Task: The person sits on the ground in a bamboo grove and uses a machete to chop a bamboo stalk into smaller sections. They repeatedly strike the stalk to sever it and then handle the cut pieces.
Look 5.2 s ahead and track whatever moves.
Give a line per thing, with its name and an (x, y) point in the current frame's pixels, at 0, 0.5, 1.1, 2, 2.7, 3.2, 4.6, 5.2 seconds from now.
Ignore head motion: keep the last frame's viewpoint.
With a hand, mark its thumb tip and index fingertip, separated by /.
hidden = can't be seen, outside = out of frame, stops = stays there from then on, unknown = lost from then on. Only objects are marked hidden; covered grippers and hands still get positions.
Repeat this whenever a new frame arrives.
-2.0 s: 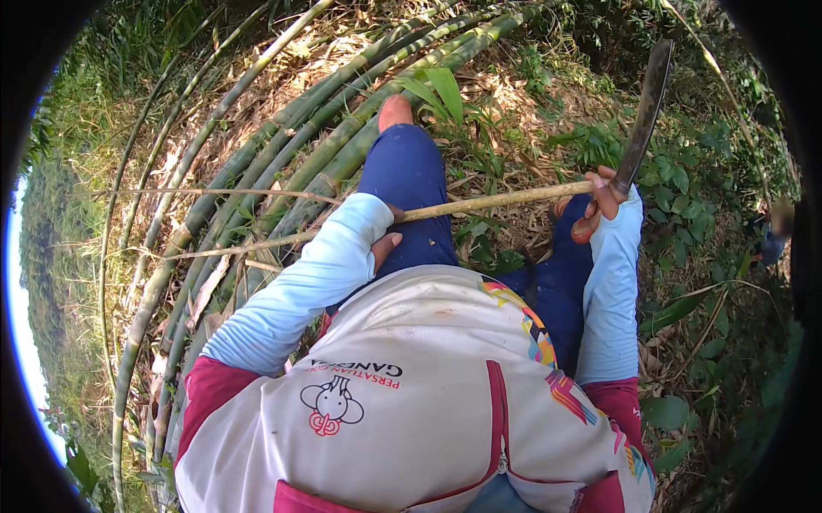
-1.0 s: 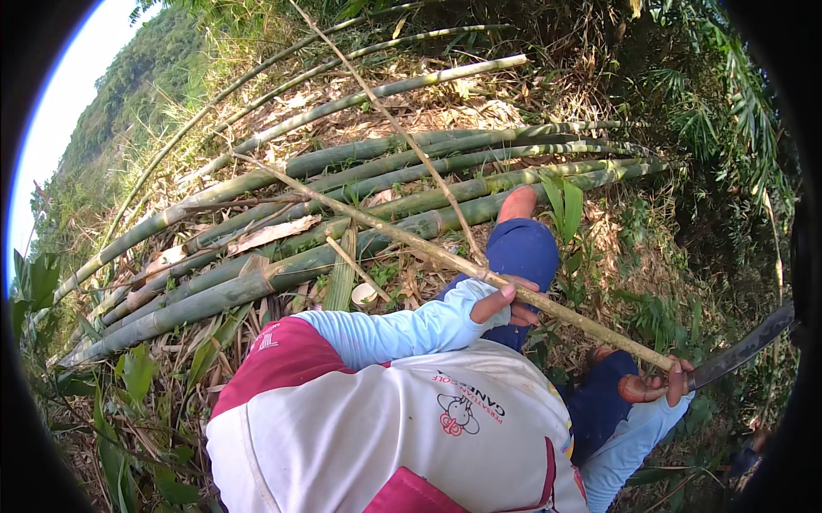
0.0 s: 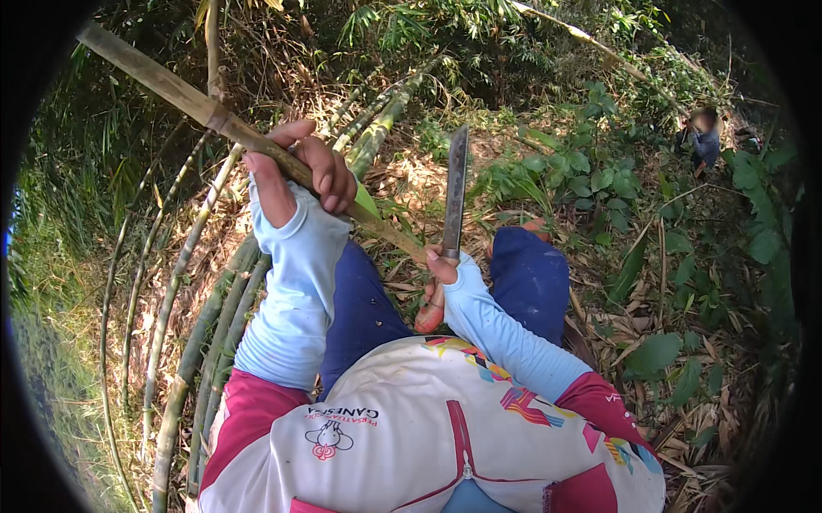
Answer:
machete: (453, 215) (542, 187) (661, 208) (455, 231) (456, 233) (456, 235) (459, 245) (459, 244)
thin forked dry bamboo stalk: (263, 147) (390, 95) (482, 144) (497, 202) (504, 202) (506, 204) (511, 214) (512, 212)
left hand: (237, 158)/(305, 121) (385, 113)/(416, 142) (462, 175)/(473, 206) (485, 222)/(486, 232) (499, 223)/(501, 217) (502, 235)/(505, 222) (496, 225)/(511, 228) (499, 227)/(510, 231)
right hand: (430, 257)/(432, 253) (496, 246)/(504, 237) (610, 285)/(628, 277) (531, 235)/(527, 222) (531, 233)/(535, 229) (530, 231)/(532, 227) (526, 239)/(534, 238) (526, 238)/(534, 238)

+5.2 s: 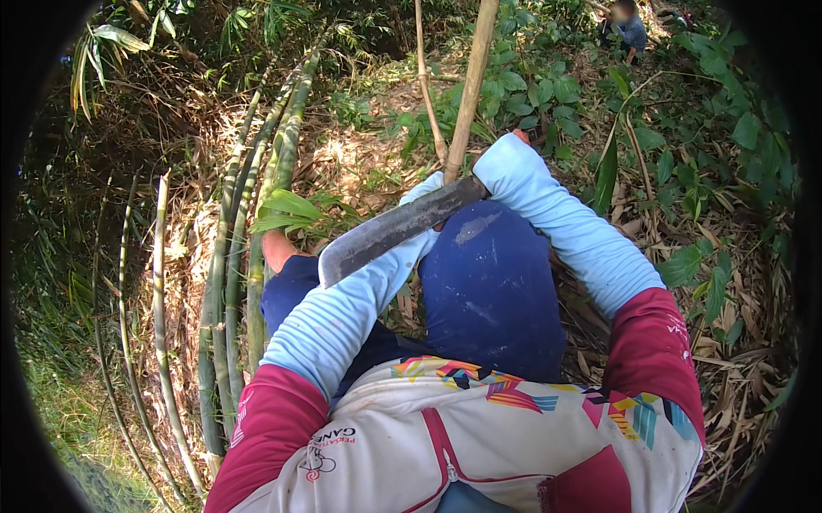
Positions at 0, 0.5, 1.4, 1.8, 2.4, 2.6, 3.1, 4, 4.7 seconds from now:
machete: (408, 219) (407, 220) (410, 221) (411, 224) (410, 220) (406, 219) (401, 201) (390, 207) (387, 221)
thin forked dry bamboo stalk: (453, 160) (454, 163) (416, 176) (413, 177) (406, 178) (403, 177) (393, 164) (433, 159) (432, 161)
left hand: (446, 182)/(459, 181) (444, 187)/(456, 182) (438, 222)/(440, 213) (434, 225)/(433, 217) (426, 224)/(426, 221) (421, 228)/(419, 229) (379, 197)/(381, 190) (431, 197)/(424, 199) (437, 200)/(433, 200)
right hand: (481, 185)/(490, 181) (476, 190)/(483, 182) (497, 205)/(500, 191) (495, 203)/(500, 192) (496, 203)/(501, 193) (496, 200)/(500, 190) (492, 198)/(501, 192) (478, 194)/(485, 186) (469, 193)/(474, 182)

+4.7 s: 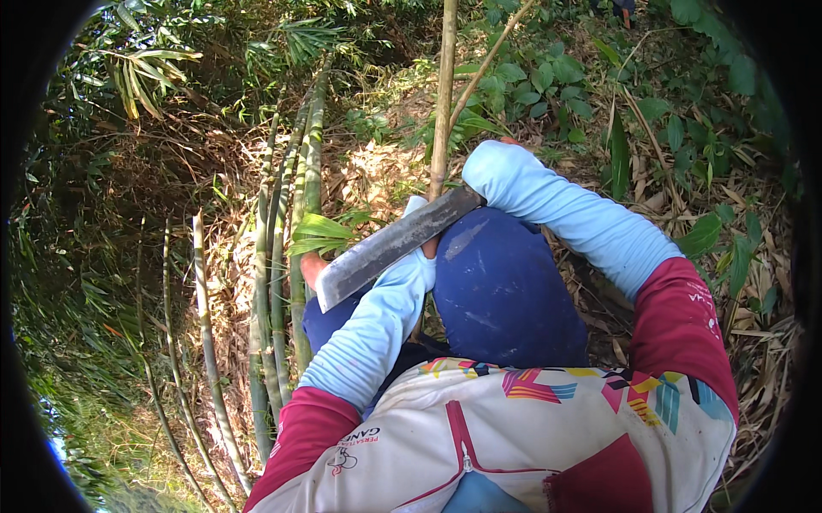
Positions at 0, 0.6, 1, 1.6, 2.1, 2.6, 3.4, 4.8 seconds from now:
thin forked dry bamboo stalk: (438, 171) (436, 177) (424, 186) (410, 184) (416, 178) (425, 177) (427, 185) (420, 179)
left hand: (448, 208)/(446, 208) (448, 220)/(445, 217) (440, 234)/(433, 224) (414, 222)/(412, 226) (420, 207)/(425, 213) (449, 211)/(448, 198) (447, 214)/(452, 204) (449, 208)/(438, 205)
right hand: (480, 195)/(483, 184) (499, 203)/(498, 191) (502, 202)/(508, 191) (489, 187)/(495, 182) (482, 191)/(492, 182) (480, 191)/(490, 184) (483, 204)/(491, 190) (487, 188)/(495, 182)

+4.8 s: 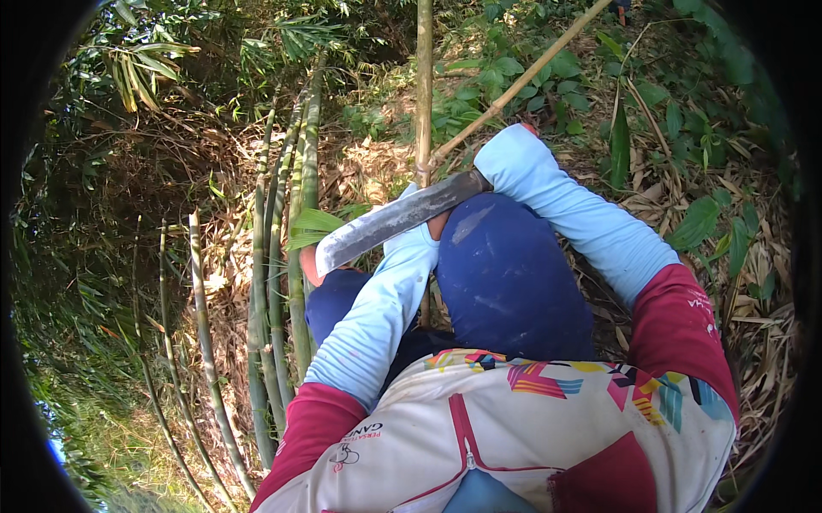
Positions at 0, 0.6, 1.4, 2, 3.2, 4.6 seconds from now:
machete: (408, 213) (408, 219) (408, 223) (411, 224) (414, 220) (411, 173)
thin forked dry bamboo stalk: (423, 167) (433, 167) (438, 164) (438, 167) (410, 179) (358, 121)
left hand: (451, 195)/(440, 193) (463, 191)/(462, 186) (471, 187)/(473, 179) (459, 204)/(464, 194) (418, 221)/(417, 222) (367, 153)/(384, 153)
right hand: (489, 175)/(497, 170) (486, 175)/(487, 169) (481, 175)/(482, 169) (488, 181)/(485, 173) (492, 173)/(501, 171) (493, 158)/(496, 151)

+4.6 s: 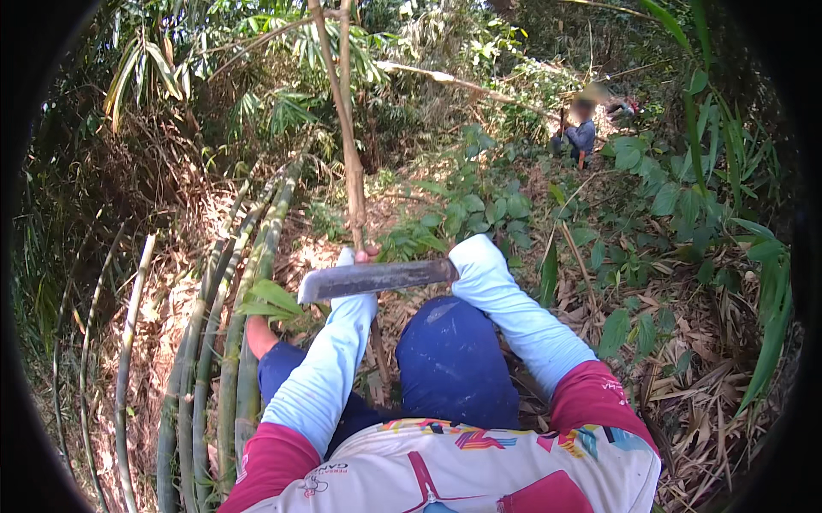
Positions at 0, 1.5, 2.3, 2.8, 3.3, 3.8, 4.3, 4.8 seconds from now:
machete: (385, 276) (387, 312) (378, 320) (381, 317) (374, 311) (373, 313) (371, 315) (375, 321)
thin forked dry bamboo stalk: (357, 221) (415, 266) (417, 270) (406, 275) (394, 273) (393, 274) (395, 274) (393, 282)
left hand: (357, 250)/(368, 254) (417, 304)/(417, 295) (415, 307)/(422, 300) (406, 321)/(410, 315) (399, 307)/(391, 304) (414, 303)/(409, 300) (413, 308)/(408, 301) (411, 320)/(413, 316)
right hand: (452, 276)/(455, 271) (448, 291)/(453, 282) (440, 297)/(441, 285) (454, 302)/(454, 290) (447, 295)/(453, 287) (446, 291)/(451, 287) (439, 291)/(440, 284) (445, 299)/(444, 285)

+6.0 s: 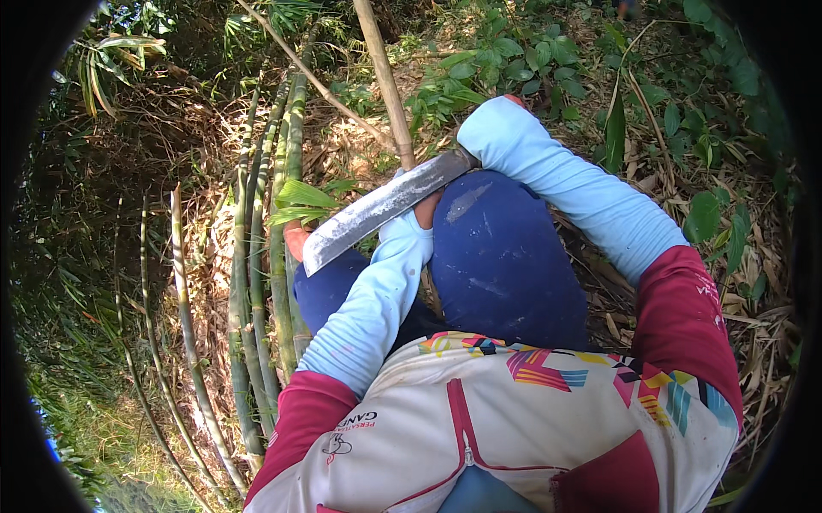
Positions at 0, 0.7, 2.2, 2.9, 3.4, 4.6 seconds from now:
machete: (392, 200) (380, 204) (392, 186) (362, 198) (355, 187) (361, 212)
thin forked dry bamboo stalk: (406, 151) (406, 143) (398, 141) (401, 124) (407, 111) (401, 135)
left hand: (442, 183)/(432, 175) (439, 176)/(432, 169) (430, 181)/(419, 178) (435, 167)/(429, 160) (445, 148)/(430, 144) (442, 183)/(424, 181)
right hand: (478, 152)/(481, 147) (464, 153)/(462, 148) (486, 154)/(479, 142) (463, 150)/(447, 136) (469, 149)/(455, 137) (465, 151)/(452, 140)

